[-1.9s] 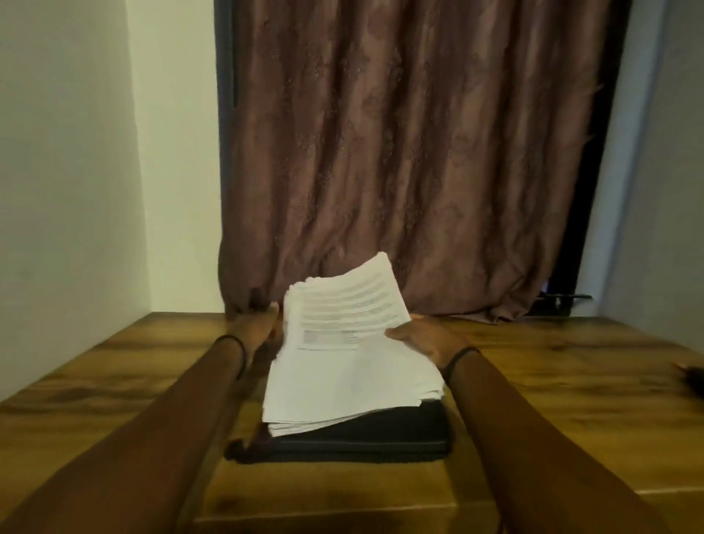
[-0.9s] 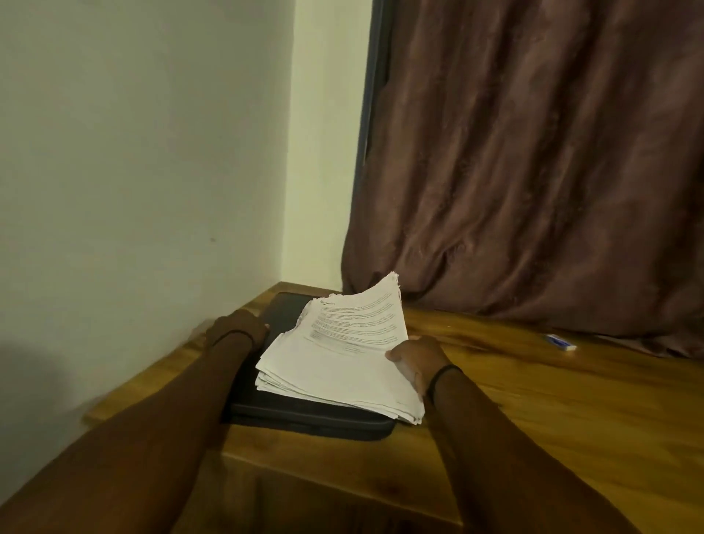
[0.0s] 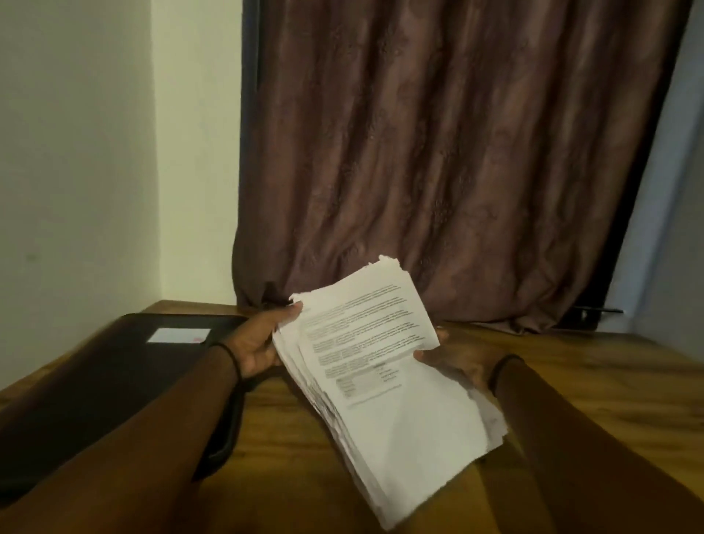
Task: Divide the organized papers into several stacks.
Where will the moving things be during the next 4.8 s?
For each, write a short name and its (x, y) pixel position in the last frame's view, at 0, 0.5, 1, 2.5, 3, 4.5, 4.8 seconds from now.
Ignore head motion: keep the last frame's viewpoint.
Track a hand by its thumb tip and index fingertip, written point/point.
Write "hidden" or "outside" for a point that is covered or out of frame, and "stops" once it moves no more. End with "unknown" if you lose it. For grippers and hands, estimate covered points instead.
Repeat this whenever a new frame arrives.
stack of white printed papers: (387, 385) (418, 382) (425, 395) (439, 396) (434, 390) (453, 397) (452, 395)
left hand: (302, 311)/(313, 317) (328, 329)/(337, 336) (328, 327)/(342, 339) (339, 331)/(354, 338) (351, 338)/(362, 339) (349, 337)/(353, 350) (367, 347)/(361, 367)
right hand: (406, 352)/(399, 334) (343, 334)/(352, 343) (332, 368)/(344, 353) (386, 336)/(396, 302) (338, 348)/(357, 330) (384, 322)/(390, 354) (391, 334)/(384, 322)

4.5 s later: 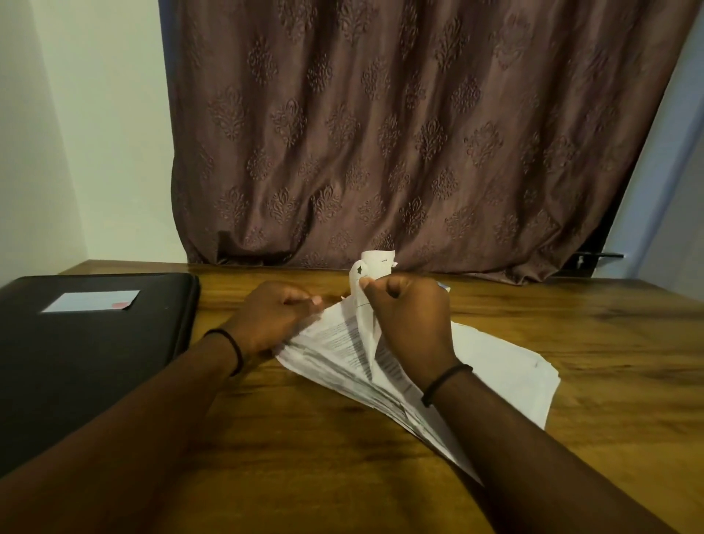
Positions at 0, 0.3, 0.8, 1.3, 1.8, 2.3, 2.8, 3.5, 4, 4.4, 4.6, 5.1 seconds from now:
stack of white printed papers: (460, 366) (457, 363) (454, 357) (441, 366) (459, 363) (453, 357) (453, 357) (467, 359) (450, 349) (453, 354) (445, 351) (450, 345)
white printed sheet: hidden (338, 307) (267, 225) (289, 178) (334, 201) (246, 233) (289, 257) (465, 331) (455, 334) hidden hidden hidden
left hand: (321, 295)/(327, 311) (346, 307)/(338, 333) (204, 231)/(212, 231) (204, 180)/(218, 163) (231, 183)/(242, 165) (139, 226)/(147, 232) (176, 245)/(194, 244) (316, 285)/(307, 295) (315, 334)/(298, 317) (314, 335)/(296, 305) stops
right hand: (367, 273)/(376, 314) (377, 288)/(367, 273) (332, 309)/(326, 292) (308, 316)/(330, 239) (356, 266)/(390, 199) (342, 287)/(369, 219) (276, 329)/(295, 255) (381, 313)/(376, 300) (351, 334)/(338, 273) (359, 327)/(342, 265) (345, 339)/(336, 291) (328, 355)/(335, 295)

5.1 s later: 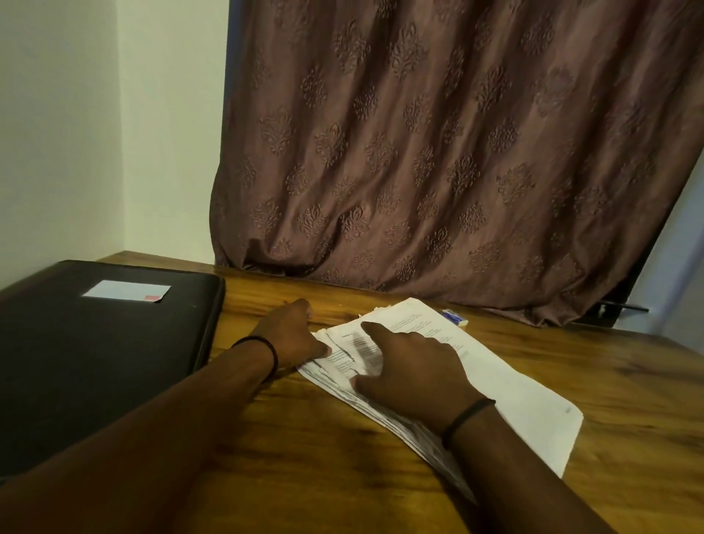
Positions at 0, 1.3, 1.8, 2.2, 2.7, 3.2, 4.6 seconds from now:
left hand: (331, 350)/(313, 318) (321, 334)/(310, 343) (318, 344)/(318, 331) (313, 338)/(319, 335) (328, 347)/(338, 341) (332, 346)/(340, 335) (326, 355)/(341, 342)
right hand: (346, 373)/(358, 314) (383, 347)/(375, 342) (341, 353)/(361, 352) (375, 338)/(378, 353) (396, 325)/(391, 295) (371, 340)/(374, 344) (394, 323)/(394, 294)

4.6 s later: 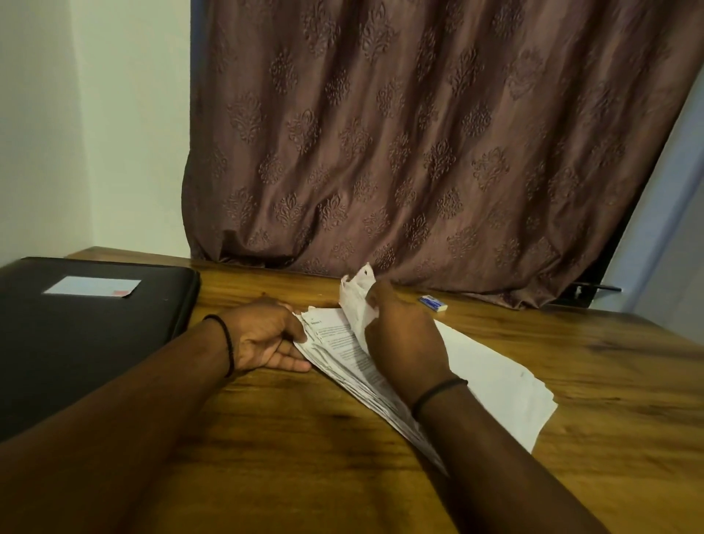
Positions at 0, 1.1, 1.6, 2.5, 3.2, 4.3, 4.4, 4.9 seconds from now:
white printed sheet: hidden hidden hidden (354, 335) (189, 181) (465, 355) (462, 356) hidden
left hand: (303, 344)/(318, 330) (308, 338)/(319, 333) (326, 338)/(324, 326) (342, 315)/(324, 336) (107, 227)/(108, 223) (309, 334)/(302, 341) (308, 339)/(307, 336) (314, 335)/(323, 329)
right hand: (368, 308)/(369, 280) (356, 315)/(369, 307) (348, 329)/(356, 326) (377, 316)/(375, 305) (342, 317)/(351, 305) (363, 336)/(360, 320) (349, 337)/(363, 340) (348, 329)/(356, 340)

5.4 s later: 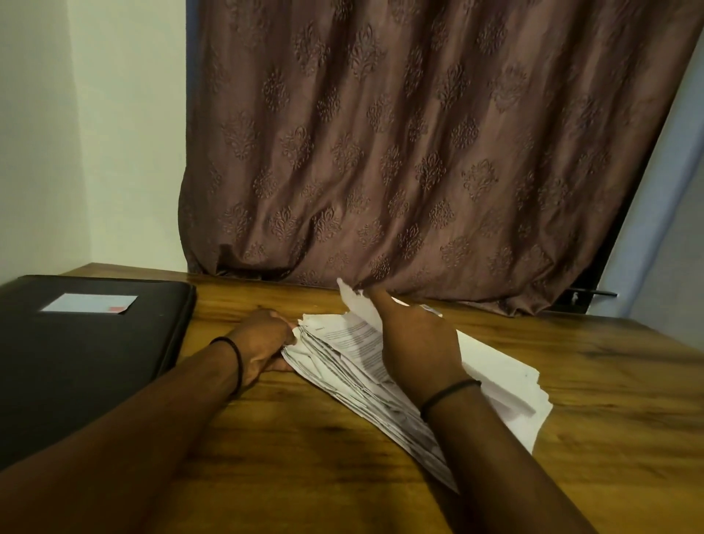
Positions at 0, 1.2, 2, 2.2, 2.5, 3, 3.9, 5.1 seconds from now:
stack of white printed papers: (456, 380) (433, 370) (438, 371) (439, 371) (439, 372) (443, 373) (458, 377) (449, 373)
left hand: (293, 341)/(303, 333) (289, 338)/(301, 328) (305, 340)/(307, 327) (301, 335)/(305, 324) (300, 337)/(311, 329) (301, 339)/(312, 334) (310, 350)/(311, 336) (308, 347)/(313, 333)
right hand: (381, 319)/(364, 278) (332, 336)/(340, 349) (355, 324)/(354, 334) (348, 332)/(346, 341) (329, 343)/(336, 345) (352, 345)/(348, 335) (387, 317)/(391, 310) (353, 334)/(357, 329)

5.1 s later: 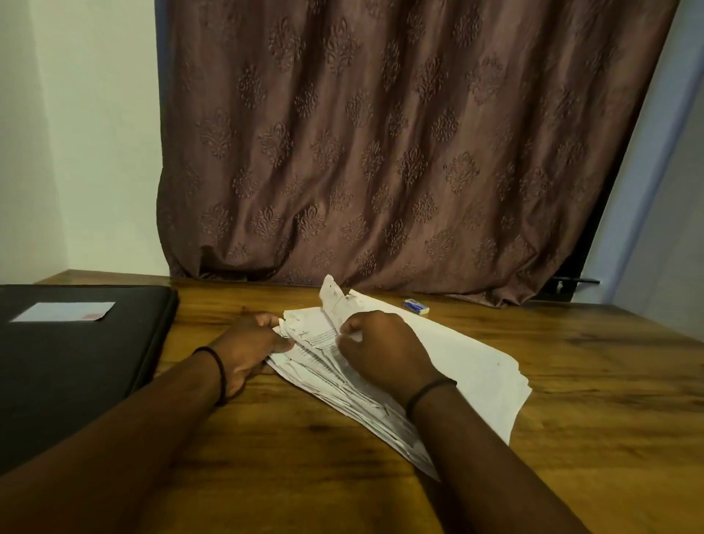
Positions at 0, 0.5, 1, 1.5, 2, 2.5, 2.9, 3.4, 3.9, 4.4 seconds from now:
left hand: (293, 347)/(298, 332) (291, 349)/(297, 335) (291, 349)/(297, 335) (293, 344)/(299, 334) (295, 343)/(297, 334) (283, 324)/(292, 328) (282, 324)/(292, 326) (286, 330)/(292, 334) (282, 326)/(294, 326) (285, 331)/(294, 333)
right hand: (338, 332)/(341, 326) (320, 358)/(339, 355) (354, 336)/(354, 328) (314, 349)/(331, 346) (345, 328)/(352, 332) (315, 343)/(328, 336) (318, 350)/(326, 343) (349, 329)/(343, 291) (320, 342)/(331, 348) (311, 366)/(317, 372)

